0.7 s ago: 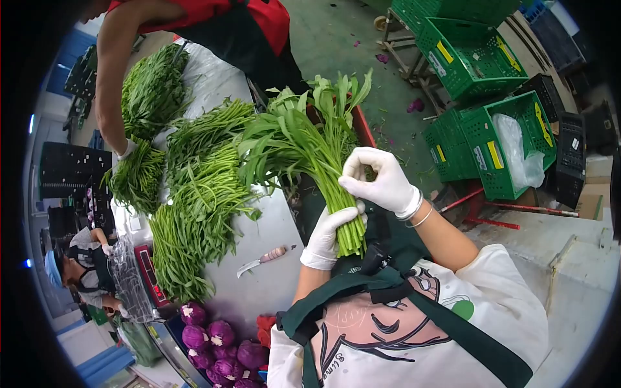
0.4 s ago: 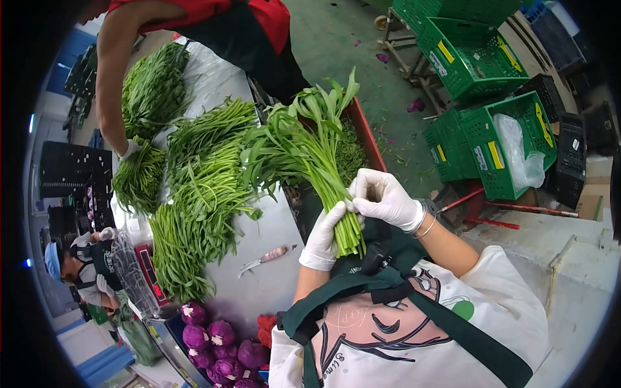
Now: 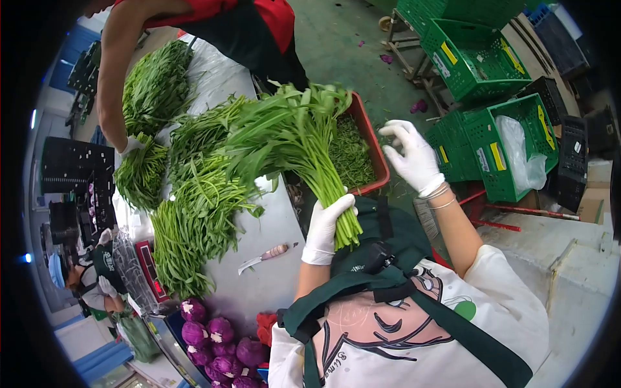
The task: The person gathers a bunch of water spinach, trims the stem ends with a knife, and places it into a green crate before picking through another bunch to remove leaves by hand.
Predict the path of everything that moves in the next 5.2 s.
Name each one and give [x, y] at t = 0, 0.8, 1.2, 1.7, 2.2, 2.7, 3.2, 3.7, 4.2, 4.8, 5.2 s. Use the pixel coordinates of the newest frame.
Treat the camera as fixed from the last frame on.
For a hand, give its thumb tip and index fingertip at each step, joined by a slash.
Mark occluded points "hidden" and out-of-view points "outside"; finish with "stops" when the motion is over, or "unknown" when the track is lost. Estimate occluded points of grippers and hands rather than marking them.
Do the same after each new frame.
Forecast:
bunch of water spinach: [303, 150] [324, 146] [334, 145] [320, 150] [323, 159] [322, 157] [312, 159] [297, 168] [311, 168] [324, 161] [322, 167]
left hand: [350, 197]/[346, 190] [359, 194]/[356, 184] [366, 200]/[358, 189] [362, 200]/[352, 190] [364, 211]/[354, 194] [357, 211]/[345, 194] [361, 218]/[353, 198] [362, 222]/[347, 199] [360, 224]/[351, 202] [368, 231]/[364, 207] [370, 233]/[367, 209]
right hand: [384, 155]/[386, 145] [346, 207]/[350, 200] [358, 231]/[360, 225] [391, 189]/[384, 176] [351, 214]/[340, 189] [340, 204]/[339, 178] [372, 225]/[369, 196] [320, 188]/[317, 174] [355, 178]/[357, 166] [383, 141]/[379, 131] [365, 161]/[368, 152]

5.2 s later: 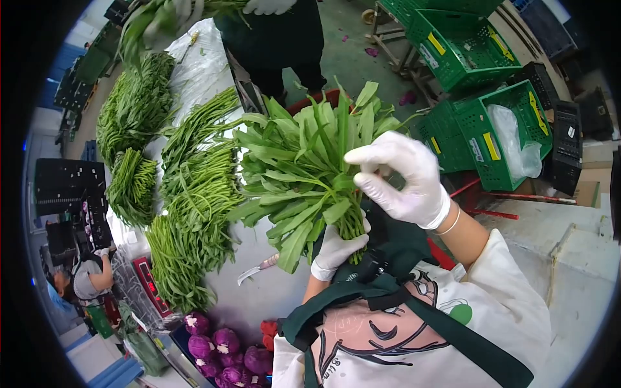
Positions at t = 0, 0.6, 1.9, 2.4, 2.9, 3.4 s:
bunch of water spinach: [312, 175] [310, 174] [305, 156] [285, 175] [283, 182] [298, 161]
left hand: [367, 239]/[363, 215] [368, 239]/[361, 214] [350, 213]/[343, 200] [334, 207]/[326, 196] [338, 210]/[330, 199] [346, 211]/[338, 196]
right hand: [358, 177]/[361, 167] [353, 181]/[352, 173] outside [304, 71]/[301, 60] [268, 184]/[267, 172] [287, 117]/[293, 102]

